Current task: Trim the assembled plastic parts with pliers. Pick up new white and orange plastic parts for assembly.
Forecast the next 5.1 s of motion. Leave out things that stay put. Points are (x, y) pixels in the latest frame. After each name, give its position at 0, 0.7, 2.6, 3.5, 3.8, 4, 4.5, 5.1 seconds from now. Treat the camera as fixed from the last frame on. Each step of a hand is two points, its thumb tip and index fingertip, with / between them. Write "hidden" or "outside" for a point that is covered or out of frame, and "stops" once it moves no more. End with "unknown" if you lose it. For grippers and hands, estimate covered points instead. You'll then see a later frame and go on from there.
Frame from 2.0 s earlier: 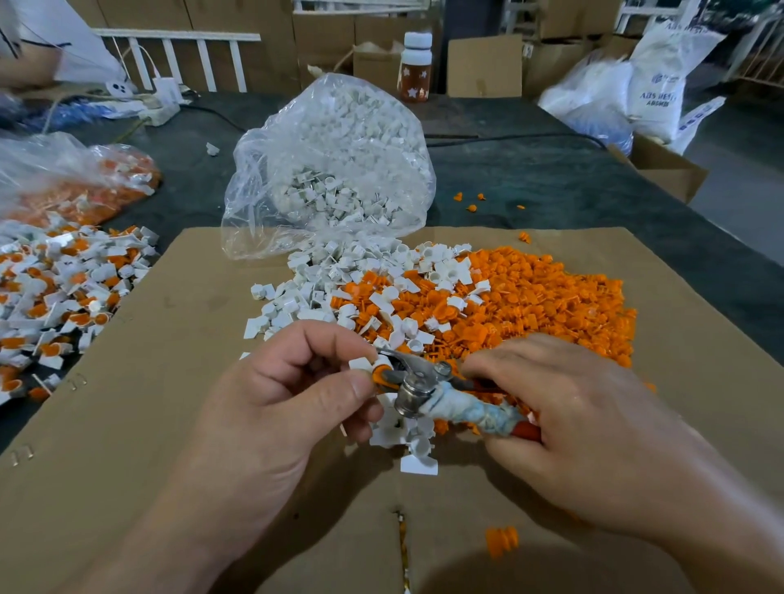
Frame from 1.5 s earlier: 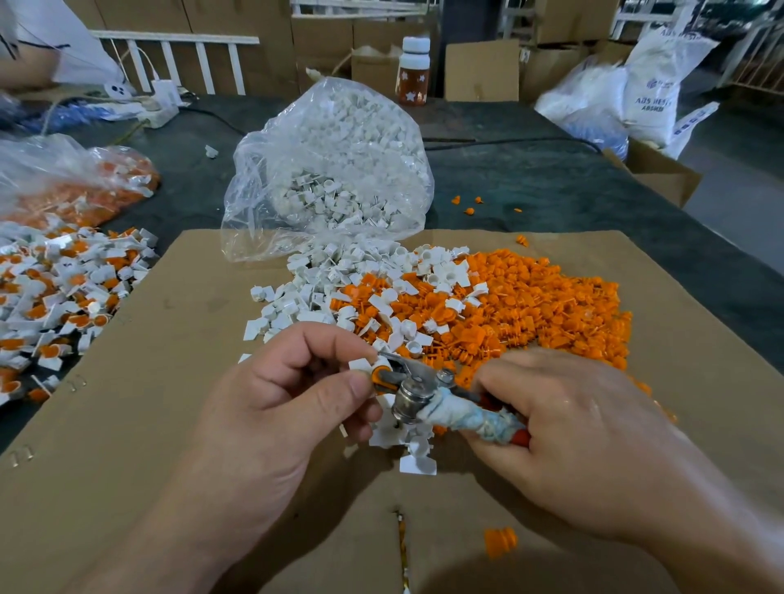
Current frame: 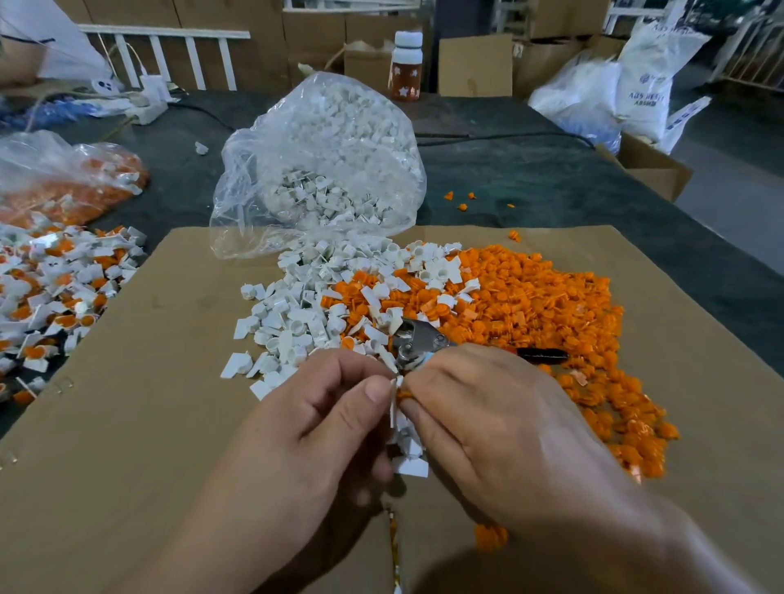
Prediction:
assembled white and orange part: (397, 397) (398, 402) (200, 236) stops
white plastic part: hidden hidden hidden hidden hidden (385, 414) (396, 385) (379, 381)
orange plastic part: hidden hidden hidden hidden (426, 402) (429, 397) (417, 389) (416, 386)
left hand: (384, 393)/(393, 388) (385, 403)/(387, 411) (245, 300)/(252, 312) (410, 443)/(405, 440) (397, 436)/(386, 440) (390, 418)/(380, 419) (394, 408)/(409, 365) (385, 396)/(384, 390)
right hand: (409, 394)/(418, 408) (399, 412)/(397, 412) (432, 551)/(463, 477) (422, 433)/(418, 453) (424, 411)/(408, 397) (421, 425)/(409, 384) (420, 371)/(402, 382) (425, 370)/(416, 390)

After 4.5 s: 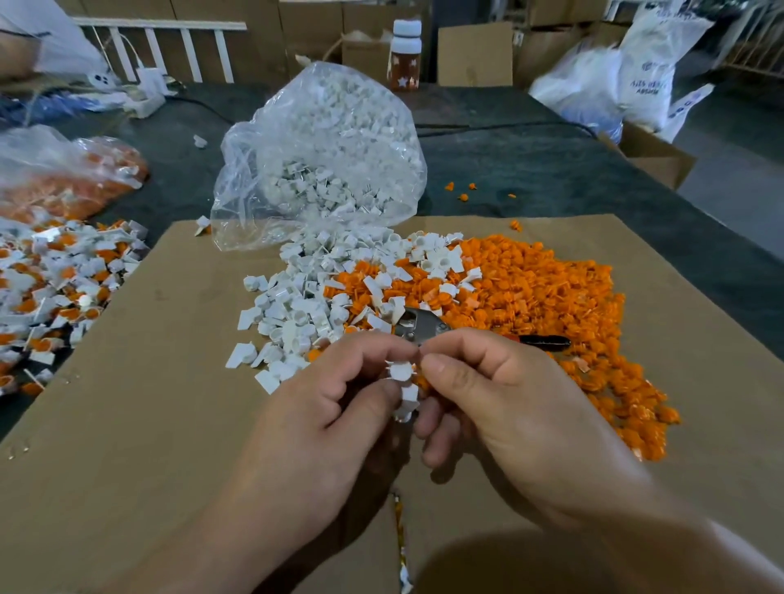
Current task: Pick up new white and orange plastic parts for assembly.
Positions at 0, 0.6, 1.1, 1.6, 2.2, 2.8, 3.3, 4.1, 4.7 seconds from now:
white plastic part: (399, 371) (383, 368) (392, 367) (386, 360) (392, 365) (403, 378) (402, 384) (390, 379) (391, 375)
orange plastic part: (420, 375) (420, 371) (415, 365) (421, 357) (423, 365) (418, 377) (416, 381) (409, 384) (411, 387)
left hand: (398, 393)/(412, 352) (389, 382)/(388, 376) (394, 379)/(404, 365) (398, 379)/(408, 366) (404, 380)/(414, 362) (409, 394)/(414, 380) (413, 405)/(414, 392) (407, 398)/(409, 369) (401, 402)/(396, 387)
right hand: (424, 358)/(405, 368) (429, 355)/(420, 375) (426, 376)/(413, 360) (436, 366)/(418, 351) (431, 363)/(415, 380) (424, 373)/(420, 382) (416, 382)/(412, 393) (413, 385)/(403, 381) (424, 386)/(398, 371)

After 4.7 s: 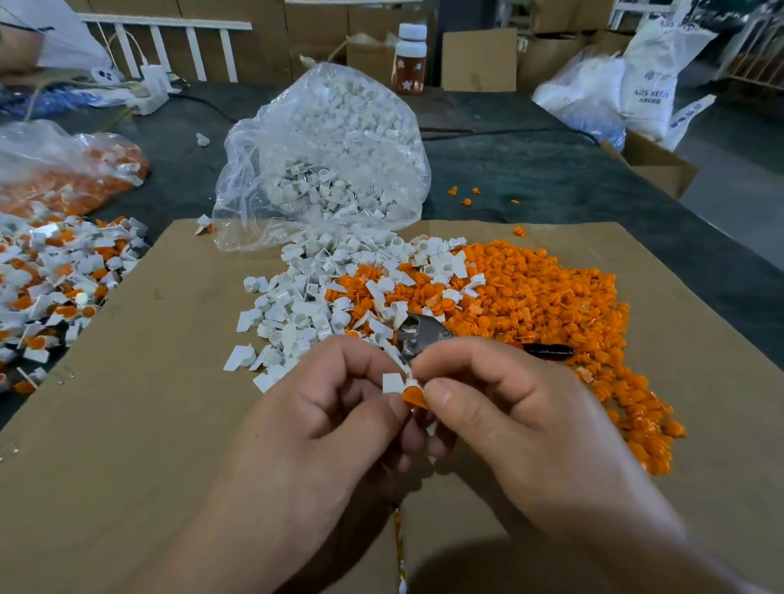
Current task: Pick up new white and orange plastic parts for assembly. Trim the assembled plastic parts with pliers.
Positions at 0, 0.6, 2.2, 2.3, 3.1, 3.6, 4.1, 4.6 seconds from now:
red-handled pliers with taped grip: (436, 333) (436, 333) (469, 354) (470, 356) (476, 321) (444, 361) (448, 373) (449, 380)
white plastic part: (394, 383) (397, 399) hidden (359, 364) (335, 335) (328, 331) (338, 335) (347, 340)
orange plastic part: (415, 397) (417, 418) hidden (375, 374) (351, 340) (346, 337) (356, 343) (366, 349)
right hand: (428, 396)/(402, 380) (416, 404)/(397, 395) (482, 401)/(482, 319) (488, 399)/(482, 318) (491, 361)/(484, 316) (471, 403)/(445, 352) (474, 411)/(444, 364) (473, 417)/(459, 392)

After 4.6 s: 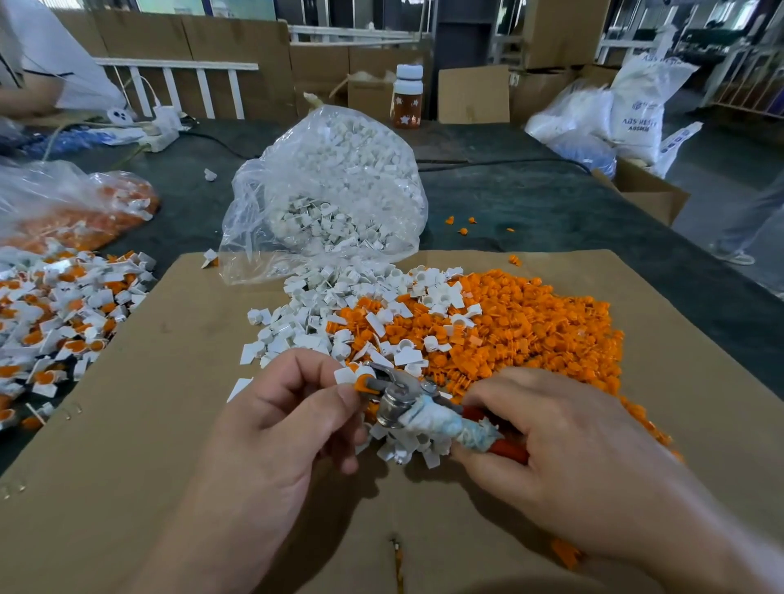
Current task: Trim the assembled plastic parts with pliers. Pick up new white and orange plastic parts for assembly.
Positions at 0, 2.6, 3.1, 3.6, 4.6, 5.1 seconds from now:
red-handled pliers with taped grip: (446, 414) (446, 387) stops
right hand: (469, 452)/(457, 424) (418, 410)/(421, 460) (416, 439)/(434, 457) (393, 488)/(422, 439) (414, 440)/(409, 447) (433, 417)/(426, 395)

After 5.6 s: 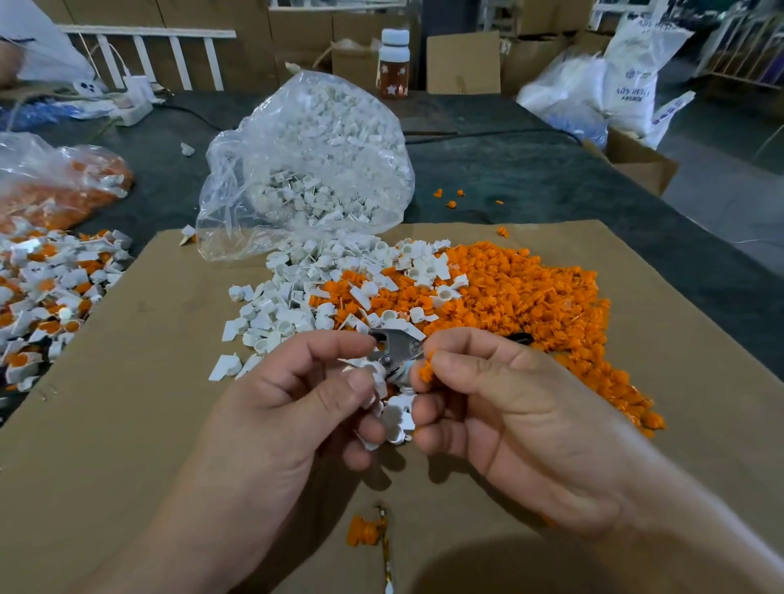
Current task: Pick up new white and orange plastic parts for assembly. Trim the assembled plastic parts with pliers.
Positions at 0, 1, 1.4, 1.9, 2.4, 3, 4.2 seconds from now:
red-handled pliers with taped grip: (404, 347) (404, 347) (404, 347) (404, 347) (404, 347) (435, 368) (431, 379)
white plastic part: (366, 372) (376, 382) (369, 382) (371, 393) (367, 392) (348, 374) (318, 348)
orange plastic part: (426, 370) (415, 369) (390, 394) (388, 403) (391, 405) (364, 384) (338, 358)
left hand: (382, 384)/(374, 349) (405, 407)/(380, 382) (384, 406)/(383, 383) (390, 432)/(390, 403) (404, 433)/(386, 410) (360, 405)/(364, 387) (332, 380)/(332, 359)
right hand: (422, 359)/(411, 351) (429, 371)/(415, 367) (397, 395)/(386, 394) (392, 400)/(373, 387) (391, 408)/(369, 379) (445, 395)/(444, 311) (467, 417)/(427, 369)

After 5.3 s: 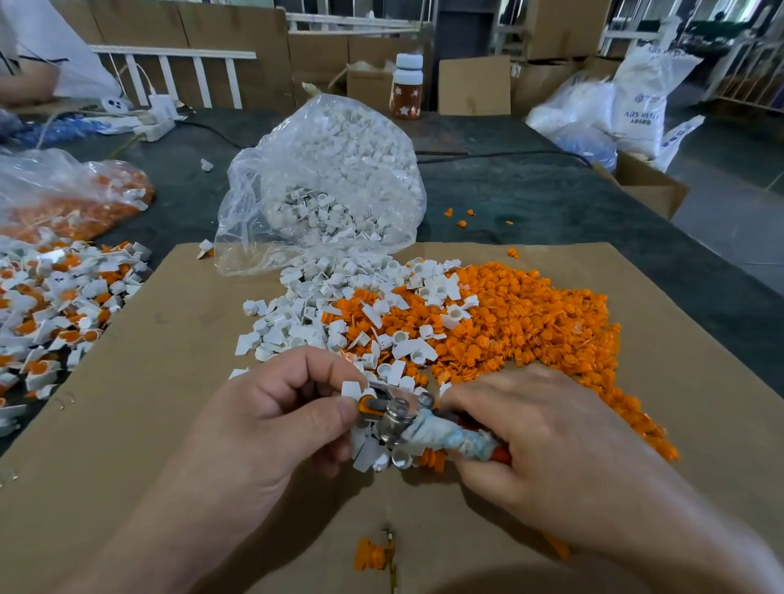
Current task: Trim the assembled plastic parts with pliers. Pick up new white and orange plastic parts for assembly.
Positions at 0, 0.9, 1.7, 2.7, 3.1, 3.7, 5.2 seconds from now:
red-handled pliers with taped grip: (441, 424) (453, 387) (453, 375) stops
white plastic part: (352, 389) (335, 378) (394, 414) (413, 431) (399, 425) hidden hidden
orange plastic part: (366, 404) (352, 388) (407, 412) (412, 416) (413, 417) hidden hidden
left hand: (352, 413)/(366, 404) (335, 394)/(345, 388) (391, 410)/(393, 407) (401, 435)/(398, 408) (393, 432)/(401, 436) (191, 309)/(193, 300) (384, 415)/(376, 413)
right hand: (456, 452)/(431, 421) (436, 422)/(457, 372) (406, 411)/(409, 425) (420, 417)/(427, 475) (401, 431)/(416, 456) (330, 553)/(340, 529) (430, 380)/(404, 370)

